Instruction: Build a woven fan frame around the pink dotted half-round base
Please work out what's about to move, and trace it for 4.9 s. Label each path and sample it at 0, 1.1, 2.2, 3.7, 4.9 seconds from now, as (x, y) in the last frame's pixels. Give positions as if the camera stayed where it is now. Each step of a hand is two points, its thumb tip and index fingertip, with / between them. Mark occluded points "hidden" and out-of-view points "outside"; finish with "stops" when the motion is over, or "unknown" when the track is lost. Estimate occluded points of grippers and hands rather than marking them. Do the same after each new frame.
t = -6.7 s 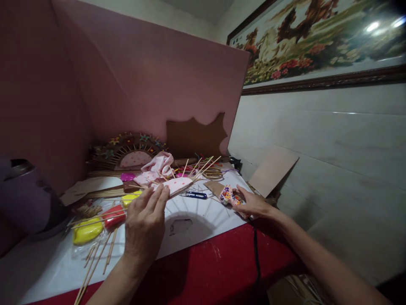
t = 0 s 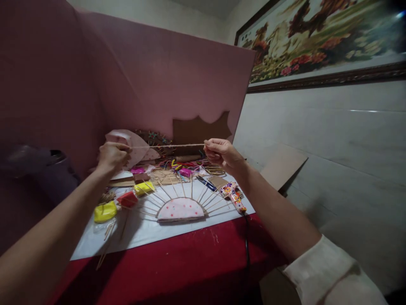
length of tan twine: (168, 146) (175, 211) (183, 197) (188, 201) (188, 200)
left hand: (133, 153)/(133, 151) (161, 172)/(159, 183) (173, 187)/(175, 194) (186, 204)/(195, 202) (184, 207)/(195, 198)
right hand: (206, 142)/(208, 150) (191, 188)/(192, 192) (191, 197)/(190, 201) stops

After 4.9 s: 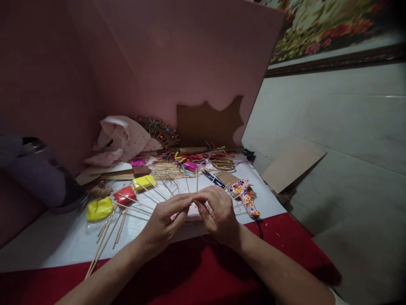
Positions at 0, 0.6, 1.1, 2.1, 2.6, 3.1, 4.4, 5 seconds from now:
length of tan twine: (193, 200) (190, 202) (188, 208) (186, 201) (181, 199) (190, 231) (192, 209) (195, 207)
left hand: (188, 210)/(202, 200) (186, 206)/(194, 198) (185, 207)/(191, 211) (182, 200)/(180, 207) (166, 188)/(158, 210) outside (185, 209)/(187, 214) (193, 212)/(196, 209)
right hand: (198, 202)/(195, 202) (188, 221)/(186, 222) (188, 238)/(183, 239) (194, 218)/(192, 225) (200, 222)/(205, 231) outside (198, 215)/(202, 219) (198, 208)/(201, 212)

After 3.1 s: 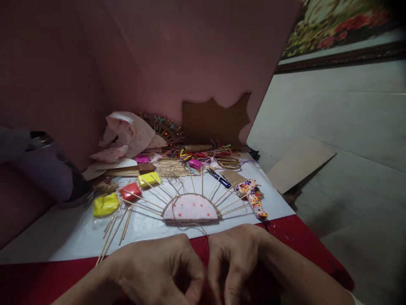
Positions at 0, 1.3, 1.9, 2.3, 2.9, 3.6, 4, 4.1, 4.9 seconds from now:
length of tan twine: (198, 230) (200, 208) (203, 206) (202, 201) (202, 197) (199, 206) stops
left hand: outside (193, 208)/(194, 213) (201, 211)/(204, 208) (201, 205)/(196, 213) (198, 202)/(200, 204) (200, 209)/(199, 209) (200, 203)/(198, 208) (200, 202)/(197, 208) (198, 203)/(193, 210)
right hand: outside (207, 214)/(210, 219) (206, 207)/(209, 211) (208, 199)/(210, 202) (206, 197)/(208, 203) (202, 211)/(201, 213) (201, 208)/(199, 210) (201, 209)/(200, 213) (203, 206)/(203, 211)

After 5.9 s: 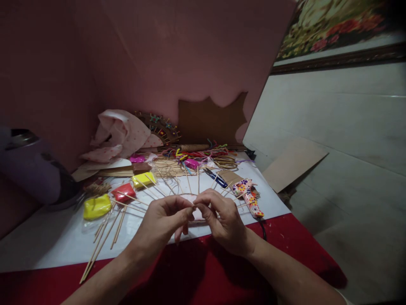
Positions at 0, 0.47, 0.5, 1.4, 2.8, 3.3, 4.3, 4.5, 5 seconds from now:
length of tan twine: (193, 206) (192, 199) (192, 197) (190, 190) (194, 191) (199, 183) (196, 192) (195, 192) (191, 192)
left hand: (196, 207)/(194, 214) (194, 197)/(191, 200) (194, 195)/(190, 198) (194, 187)/(190, 192) (195, 195)/(193, 194) (194, 193)/(190, 199) (198, 193)/(194, 200) (195, 191)/(192, 196) (193, 190)/(188, 184)
right hand: (201, 206)/(195, 208) (196, 202)/(193, 207) (196, 201)/(193, 205) (194, 189)/(193, 195) (199, 189)/(197, 193) (214, 175)/(212, 178) (200, 187)/(199, 192) (198, 190)/(198, 196) (195, 193)/(195, 199)

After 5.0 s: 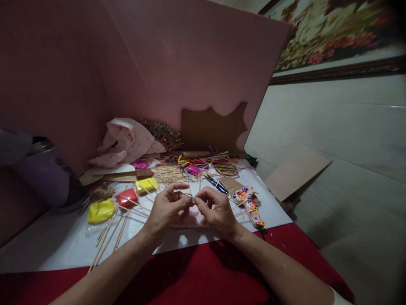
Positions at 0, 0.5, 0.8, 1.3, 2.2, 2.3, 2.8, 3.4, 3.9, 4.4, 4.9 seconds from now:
left hand: (194, 196)/(190, 190) (194, 198)/(194, 197) (197, 200)/(196, 200) (194, 199)/(191, 193) (195, 197)/(189, 199) (195, 197)/(188, 199) (196, 200)/(191, 200) (195, 200)/(189, 202) (197, 202)/(193, 204) (199, 201)/(193, 210) (199, 203)/(194, 212)

